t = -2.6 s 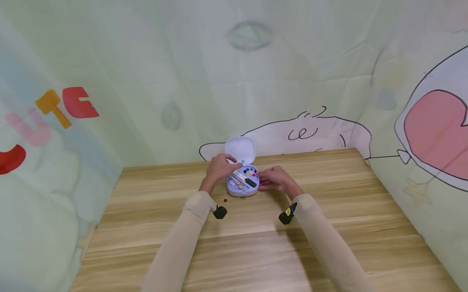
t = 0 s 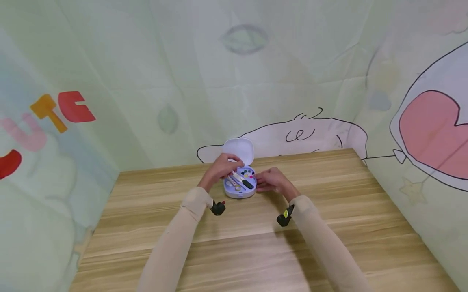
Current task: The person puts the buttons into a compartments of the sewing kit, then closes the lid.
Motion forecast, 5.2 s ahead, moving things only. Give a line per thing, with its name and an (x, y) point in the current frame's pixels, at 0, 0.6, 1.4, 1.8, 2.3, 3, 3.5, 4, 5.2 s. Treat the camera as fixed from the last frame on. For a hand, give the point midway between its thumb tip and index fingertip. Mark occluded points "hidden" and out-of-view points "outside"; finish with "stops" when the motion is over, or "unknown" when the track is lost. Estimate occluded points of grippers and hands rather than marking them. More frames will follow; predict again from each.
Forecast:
left hand: (235, 164) (222, 168) (216, 201) (216, 203) (216, 204) (216, 205) (216, 208) (220, 197) (236, 164)

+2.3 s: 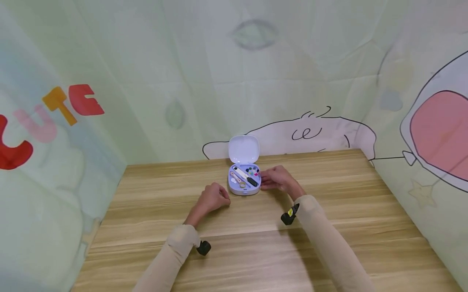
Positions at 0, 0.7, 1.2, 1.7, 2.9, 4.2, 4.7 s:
left hand: (221, 200) (221, 201) (220, 204) (225, 193) (241, 161) (222, 151) (218, 149)

